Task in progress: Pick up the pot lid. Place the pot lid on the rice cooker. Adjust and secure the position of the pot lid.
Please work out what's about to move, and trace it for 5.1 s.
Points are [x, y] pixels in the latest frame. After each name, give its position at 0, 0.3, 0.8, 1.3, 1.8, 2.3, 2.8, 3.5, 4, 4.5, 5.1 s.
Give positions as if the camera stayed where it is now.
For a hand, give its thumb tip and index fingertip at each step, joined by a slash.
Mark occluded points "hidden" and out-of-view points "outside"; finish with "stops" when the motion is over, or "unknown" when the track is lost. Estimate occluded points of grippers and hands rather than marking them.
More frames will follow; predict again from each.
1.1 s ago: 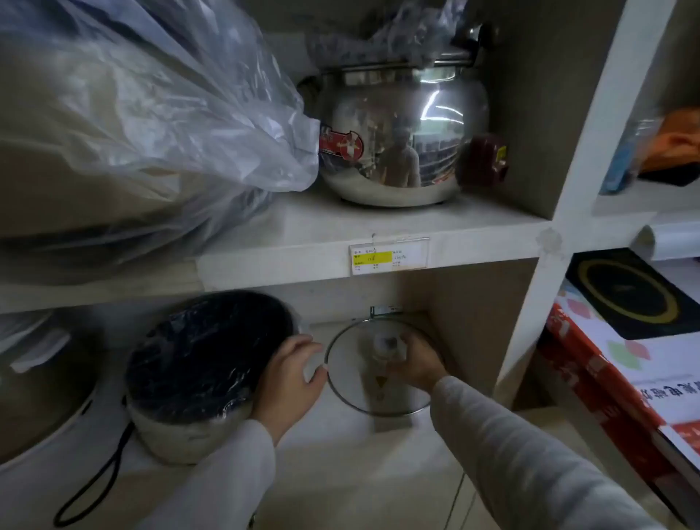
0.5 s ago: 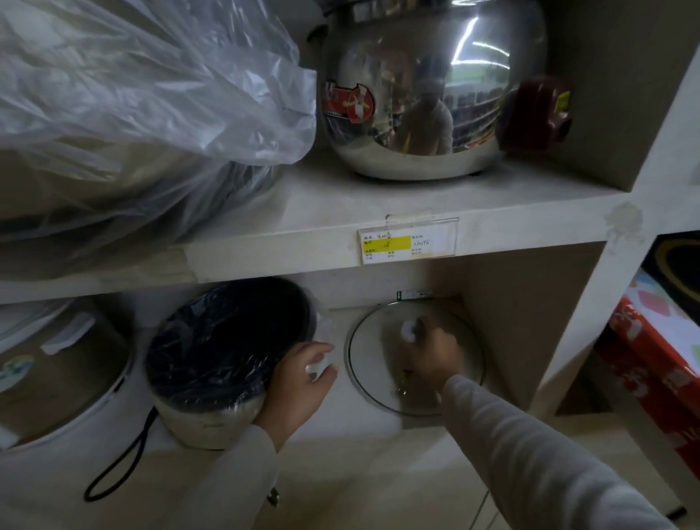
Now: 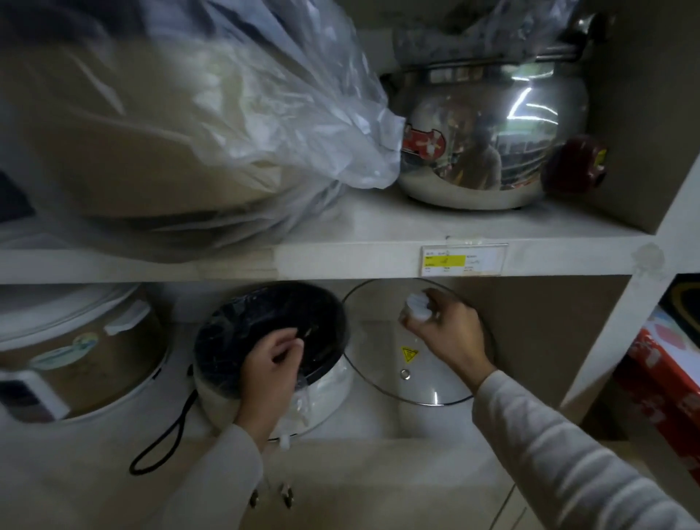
glass pot lid with white knob: [417, 341] [295, 335] [261, 335] [263, 336] [263, 340] [261, 340] [266, 341] [265, 340] [262, 338] stops
left hand: [295, 343]/[295, 332] [217, 351]/[222, 343] [212, 358]/[208, 335] [224, 359]/[201, 334] [227, 363]/[213, 338] [229, 357]/[220, 334] [241, 332]/[236, 317] [238, 359]/[221, 321] [238, 372]/[212, 328] stops
right hand: [397, 313]/[416, 305] [277, 310]/[296, 295] [245, 316]/[263, 301] [246, 317]/[266, 304] [247, 321]/[266, 301] [296, 338]/[323, 310] [290, 344]/[331, 313] [248, 324]/[265, 299] [253, 318]/[266, 295] [253, 317]/[267, 295] [286, 325]/[314, 298]

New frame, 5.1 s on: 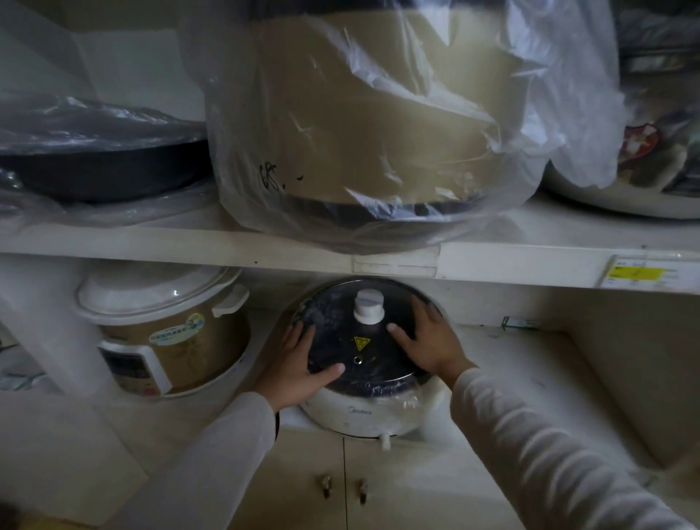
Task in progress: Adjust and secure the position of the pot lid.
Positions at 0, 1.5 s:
left hand: [343, 364]/[313, 318] [346, 396]/[334, 362]
right hand: [389, 322]/[410, 297] [429, 388]/[435, 348]

